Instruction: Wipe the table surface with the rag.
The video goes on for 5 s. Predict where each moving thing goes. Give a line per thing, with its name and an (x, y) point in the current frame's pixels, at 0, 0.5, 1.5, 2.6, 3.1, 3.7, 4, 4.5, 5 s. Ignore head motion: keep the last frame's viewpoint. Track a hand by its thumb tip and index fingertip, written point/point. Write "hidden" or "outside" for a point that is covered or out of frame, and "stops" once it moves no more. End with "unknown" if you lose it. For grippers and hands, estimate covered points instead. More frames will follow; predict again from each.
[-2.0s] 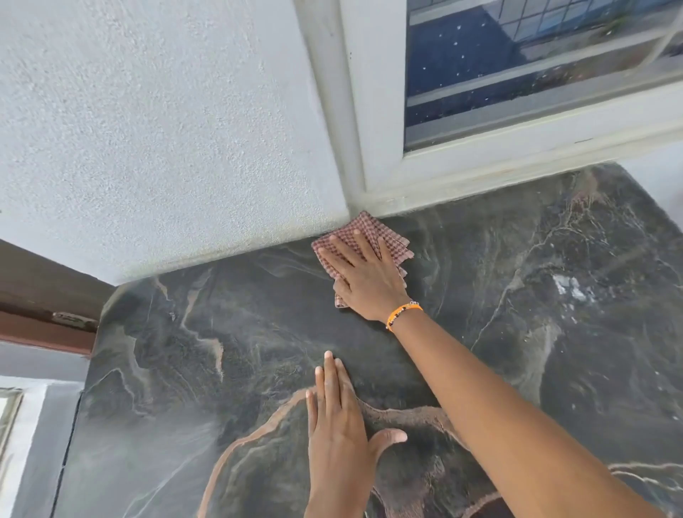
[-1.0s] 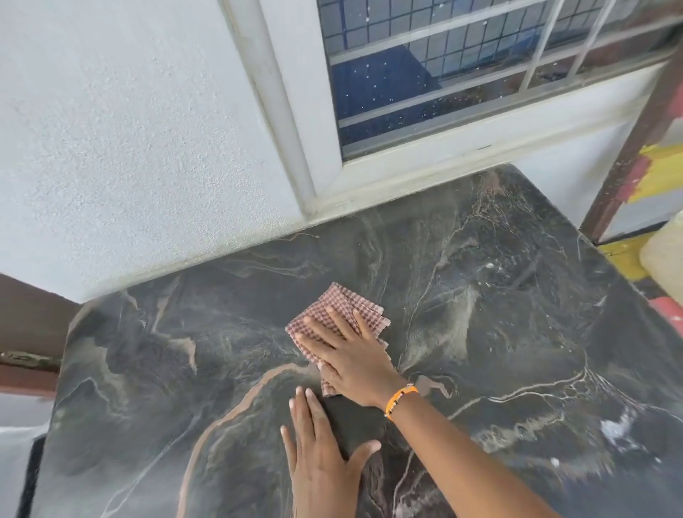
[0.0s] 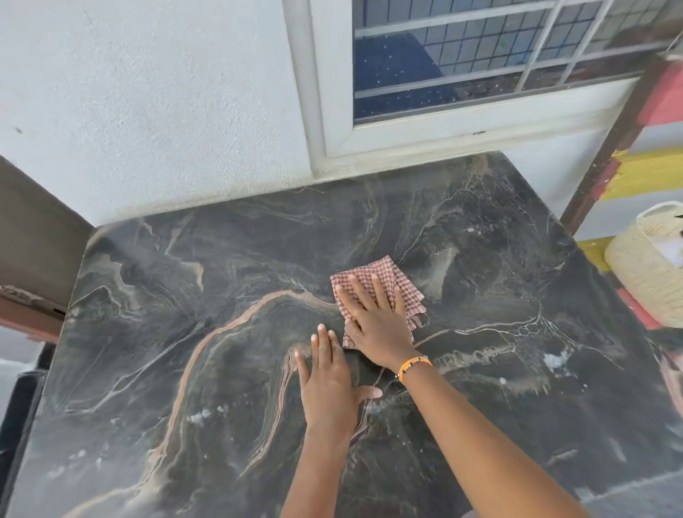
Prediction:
red checkered rag: (377, 297) (534, 272) (540, 218) (515, 182) (430, 184) (511, 181) (558, 241) (512, 255) (468, 299)
left hand: (377, 379)/(325, 325) (477, 338)/(419, 291) (505, 299)/(452, 260) (490, 255)/(437, 221) (487, 260)/(436, 225) (488, 258)/(437, 224) (499, 255)/(442, 227) (479, 335)/(416, 298) (502, 403)/(428, 346)
right hand: (348, 318)/(341, 285) (508, 290)/(502, 257) (513, 231)/(510, 204) (493, 187)/(498, 167) (410, 198)/(398, 175) (495, 183)/(499, 164) (537, 251)/(542, 224) (477, 265)/(479, 233) (451, 333)/(428, 299)

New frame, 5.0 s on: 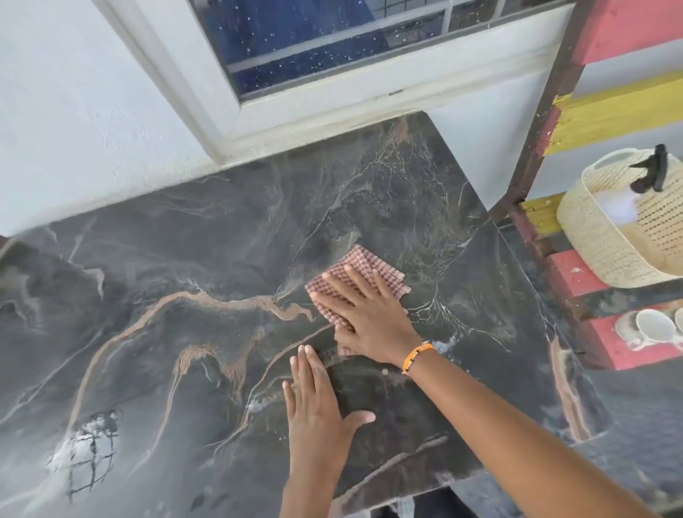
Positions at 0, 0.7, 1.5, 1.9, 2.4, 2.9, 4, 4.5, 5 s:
red checkered rag: (357, 288) (522, 332) (242, 381) (256, 436) (149, 334) (86, 347) outside (55, 447) outside
left hand: (372, 397)/(300, 344) (380, 409)/(317, 349) (235, 480)/(164, 444) (172, 506)/(93, 486) (91, 468)/(24, 458) (84, 458)/(20, 447) outside outside outside
right hand: (335, 326)/(317, 291) (485, 343)/(485, 301) (228, 429)/(201, 393) (217, 474)/(222, 416) (115, 364)/(118, 324) (80, 387)/(56, 361) outside (40, 479)/(38, 429) outside

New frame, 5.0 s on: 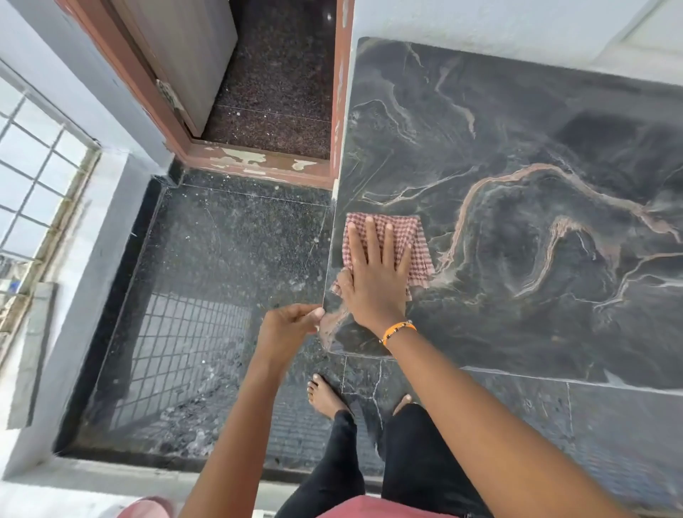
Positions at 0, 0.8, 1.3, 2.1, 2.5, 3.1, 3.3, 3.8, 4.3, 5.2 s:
red checkered rag: (385, 252) (488, 311) (362, 316) (570, 367) outside (592, 357) outside outside outside outside
left hand: (323, 310)/(325, 310) (322, 361)/(325, 343) (316, 385)/(323, 347) (440, 416)/(467, 377) (460, 422)/(493, 380) (509, 408)/(534, 367) (557, 412)/(589, 376) (628, 381)/(651, 332) outside outside
right hand: (347, 269)/(354, 229) (450, 326)/(454, 285) (328, 369)/(319, 312) (556, 403)/(535, 359) (661, 423)/(665, 371) (554, 374)/(560, 335) (647, 380)/(660, 346) outside outside outside

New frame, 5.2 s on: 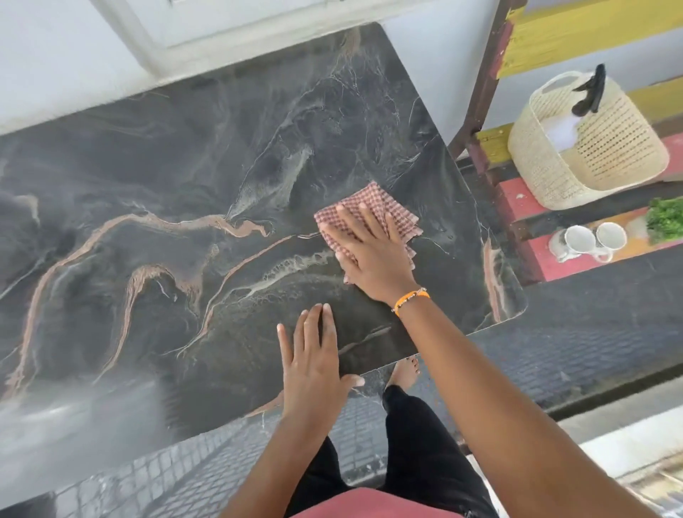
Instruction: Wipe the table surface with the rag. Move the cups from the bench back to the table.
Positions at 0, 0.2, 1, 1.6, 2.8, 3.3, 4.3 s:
red checkered rag: (368, 224) (436, 192) (422, 308) (486, 281) (610, 281) (643, 239) (595, 153)
left hand: (362, 370)/(326, 300) (376, 360)/(343, 299) (397, 380)/(371, 330) (413, 358)/(428, 353) (628, 284)/(587, 268) (652, 235)/(644, 229) (607, 142)/(557, 140)
right hand: (342, 253)/(328, 224) (409, 215)/(398, 185) (405, 352)/(386, 321) (467, 308)/(456, 273) (599, 256)/(577, 255) outside/(644, 211) (621, 155)/(609, 139)

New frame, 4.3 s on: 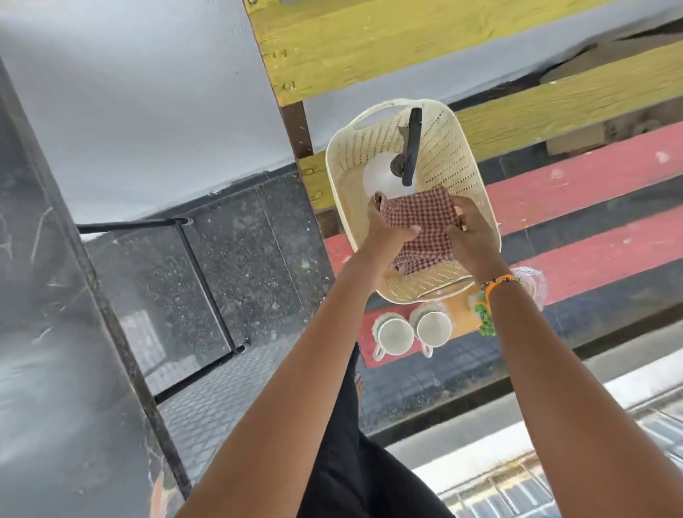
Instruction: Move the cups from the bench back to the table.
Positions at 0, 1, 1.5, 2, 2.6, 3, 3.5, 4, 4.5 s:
red checkered rag: (418, 228) (412, 246) stops
white ceramic cup: (394, 334) (394, 334) (391, 333) (385, 360) outside outside outside outside outside
white ceramic cup: (431, 326) (431, 326) (431, 326) (428, 344) outside outside outside outside outside
left hand: (421, 230)/(375, 203) (381, 299)/(387, 298) (381, 355)/(377, 347) (380, 382)/(387, 377) outside outside outside outside outside
right hand: (452, 231)/(444, 201) (457, 301)/(442, 299) (431, 357)/(431, 359) (433, 368)/(437, 382) outside outside outside outside outside

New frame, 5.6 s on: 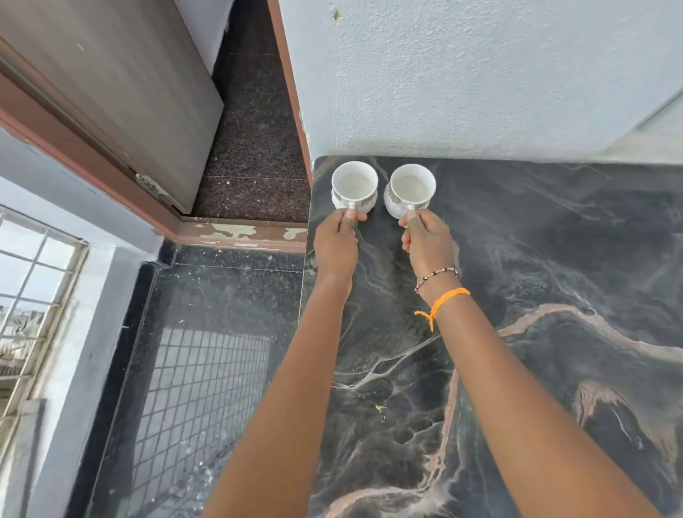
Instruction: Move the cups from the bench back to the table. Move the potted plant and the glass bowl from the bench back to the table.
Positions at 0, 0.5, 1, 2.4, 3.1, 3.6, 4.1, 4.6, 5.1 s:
left hand: (348, 210)/(366, 219) (348, 241)/(345, 236) (543, 372)/(563, 369) outside outside outside outside outside outside
right hand: (413, 216)/(401, 226) (421, 227)/(423, 220) (606, 367)/(600, 365) outside outside outside outside outside outside

